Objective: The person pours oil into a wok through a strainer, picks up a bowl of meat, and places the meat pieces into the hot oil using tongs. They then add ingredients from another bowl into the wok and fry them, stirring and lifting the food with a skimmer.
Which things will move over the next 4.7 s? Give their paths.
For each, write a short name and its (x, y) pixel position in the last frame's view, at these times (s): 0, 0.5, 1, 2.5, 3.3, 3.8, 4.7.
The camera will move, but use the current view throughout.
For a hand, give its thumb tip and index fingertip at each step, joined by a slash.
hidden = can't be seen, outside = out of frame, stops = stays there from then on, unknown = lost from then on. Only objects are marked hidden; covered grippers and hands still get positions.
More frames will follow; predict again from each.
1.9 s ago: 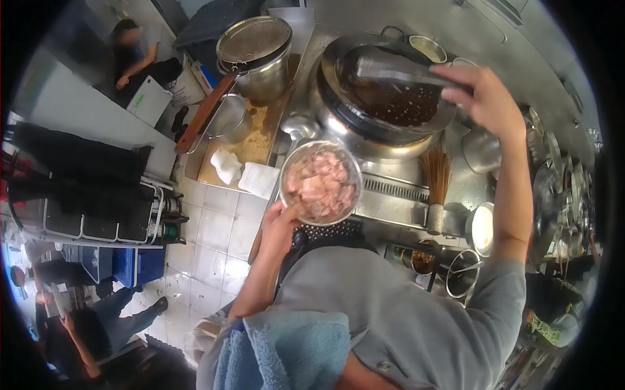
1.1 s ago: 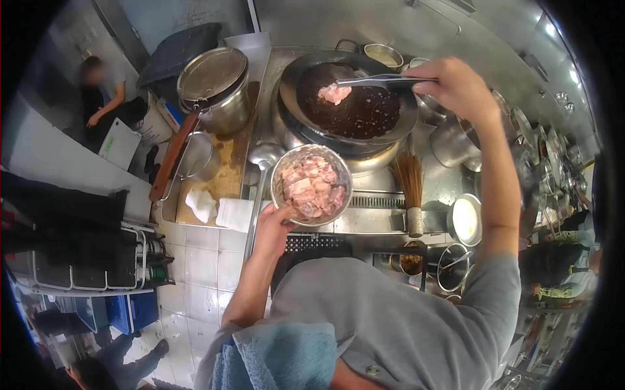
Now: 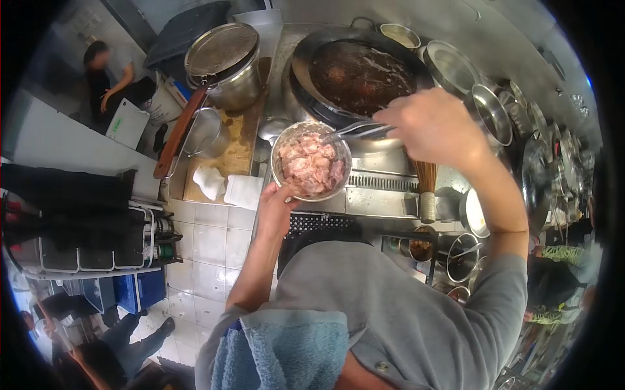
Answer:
steel bowl of raw meat: (311, 162) (317, 158) (306, 164) (315, 164) (317, 160) (312, 149) (306, 164)
metal tongs: (361, 129) (364, 95) (397, 69) (420, 55) (343, 156) (395, 89) (378, 78)
raw meat piece: hidden (302, 115) (381, 73) hidden hidden hidden hidden
raw meat piece: hidden hidden hidden hidden hidden (337, 106) (352, 91)
left hand: (291, 190)/(295, 181) (292, 188)/(295, 174) (283, 196)/(287, 182) (292, 194)/(296, 181) (295, 192)/(297, 182) (292, 183)/(294, 166) (285, 194)/(288, 183)
right hand: (395, 133)/(393, 126) (411, 94)/(399, 83) (413, 69)/(411, 65) (444, 74)/(443, 61) (387, 159)/(376, 151) (446, 98)/(435, 82) (401, 85)/(402, 76)

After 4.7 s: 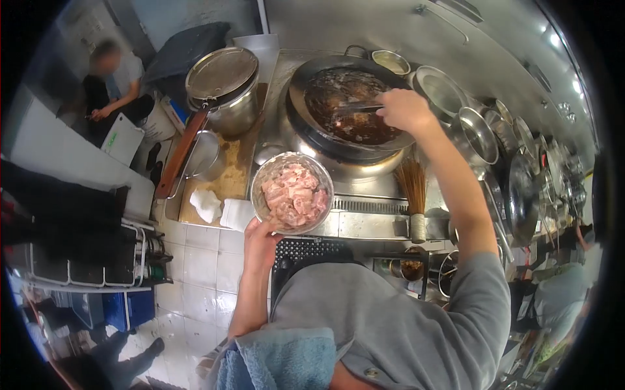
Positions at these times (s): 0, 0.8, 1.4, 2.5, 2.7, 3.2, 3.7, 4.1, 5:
metal tongs: (362, 108) (325, 162) (383, 89) (350, 140) (362, 111) (345, 155) (372, 81) (350, 79) (350, 163)
raw meat piece: hidden hidden hidden hidden hidden (302, 169) (314, 96) (323, 86) hidden
left hand: (272, 222)/(275, 211) (279, 215)/(279, 216) (276, 213)/(279, 204) (277, 213)/(278, 208) (278, 212)/(281, 206) (279, 213)/(279, 204) (278, 209)/(280, 199) (277, 217)/(278, 207) (278, 213)/(279, 198)
right hand: (384, 115)/(386, 106) (364, 162)/(352, 153) (413, 95)/(405, 83) (387, 138)/(377, 127) (409, 122)/(398, 105) (375, 156)/(369, 149) (410, 93)/(402, 78) (365, 87)/(368, 81) (390, 158)/(384, 155)

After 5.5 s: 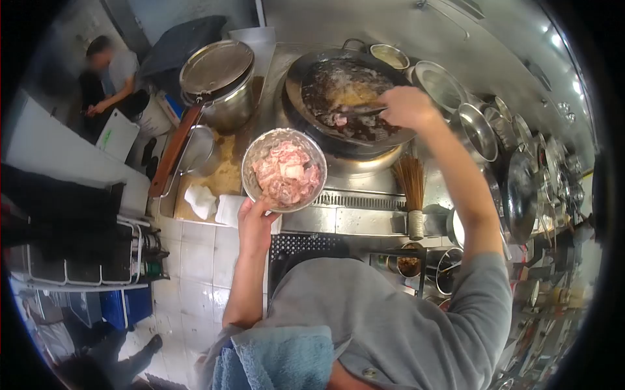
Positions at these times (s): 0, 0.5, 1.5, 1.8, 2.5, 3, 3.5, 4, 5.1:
metal tongs: (365, 110) (345, 166) (358, 160) (355, 142) (340, 148) (371, 121) (410, 80) (419, 79) (391, 42)
raw meat piece: hidden hidden hidden hidden (300, 167) (314, 143) (372, 86) hidden hidden
right hand: (387, 114)/(388, 103) (389, 166)/(380, 159) (398, 158)/(389, 144) (399, 139)/(396, 132) (383, 146)/(372, 136) (427, 122)/(414, 104) (444, 87)/(435, 77) (433, 94)/(433, 82) (463, 60)/(448, 31)

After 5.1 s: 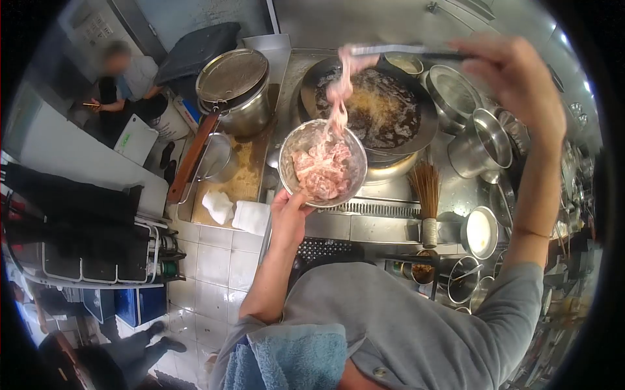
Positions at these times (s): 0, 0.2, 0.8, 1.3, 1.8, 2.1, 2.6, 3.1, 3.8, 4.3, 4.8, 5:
metal tongs: (415, 51) outside (412, 61) (418, 35) (385, 122) (436, 76) (442, 79) (370, 123) (388, 84) (368, 127) (367, 147) (357, 138)
long raw meat strip: (342, 86) (371, 23) (402, 69) hidden hidden hidden hidden hidden hidden hidden hidden hidden
raw meat piece: hidden hidden hidden hidden (355, 138) (401, 83) hidden hidden hidden hidden hidden hidden
right hand: (471, 64)/(458, 41) (505, 23)/(490, 2) (420, 61)/(420, 59) (439, 46)/(434, 37) (425, 117)/(420, 112) (462, 84)/(455, 75) (464, 92)/(460, 80) (406, 118)/(401, 110) (411, 94)/(407, 84) (406, 125)/(395, 116) (396, 153)/(384, 138) (385, 143)/(375, 127)

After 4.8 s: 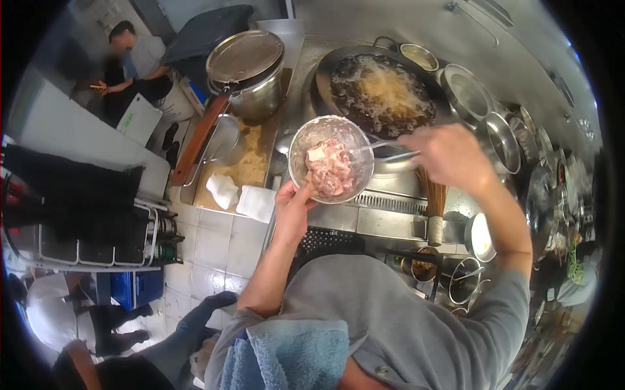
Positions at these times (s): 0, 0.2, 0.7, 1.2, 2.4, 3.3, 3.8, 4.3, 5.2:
steel bowl of raw meat: (331, 160) (332, 161) (331, 164) (321, 167) (331, 161) (347, 148) (335, 156) (352, 158) (329, 155)
metal tongs: (387, 151) (378, 141) (395, 105) (405, 90) (426, 118) (471, 68) (450, 116) (412, 144) (435, 88)
raw meat piece: hidden hidden hidden hidden hidden (410, 70) (433, 117) hidden hidden
left hand: (308, 190)/(310, 181) (308, 191)/(307, 192) (310, 189)/(310, 188) (301, 192)/(301, 193) (308, 190)/(311, 178) (326, 180)/(327, 169) (312, 189)/(314, 173) (322, 191)/(325, 182) (310, 185)/(313, 175)
right hand: (417, 162)/(405, 144) (407, 150)/(398, 131) (430, 110)/(420, 97) (426, 102)/(425, 91) (455, 134)/(450, 116) (510, 99)/(503, 79) (464, 125)/(466, 119) (453, 152)/(445, 137) (464, 100)/(460, 86)

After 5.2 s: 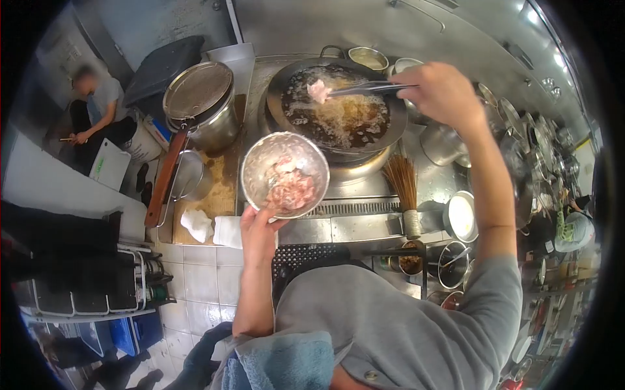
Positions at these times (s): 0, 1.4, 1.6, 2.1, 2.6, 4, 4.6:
steel bowl of raw meat: (284, 175) (281, 185) (271, 189) (297, 174) (292, 180) (296, 176) (285, 182)
metal tongs: (373, 89) (323, 114) (340, 79) (337, 154) (353, 71) (341, 176) (346, 117)
raw meat piece: hidden hidden hidden hidden hidden (310, 190) (324, 124)
left hand: (272, 207)/(273, 197) (267, 215)/(268, 209) (261, 220)/(260, 217) (274, 215)/(268, 222) (277, 210)/(275, 209) (284, 211)/(280, 216) (274, 213)/(274, 204)
right hand: (405, 93)/(398, 81) (347, 109)/(347, 106) (364, 86)/(359, 72) (374, 155)/(361, 140) (385, 77)/(374, 65) (376, 169)/(368, 163) (367, 120)/(364, 113)

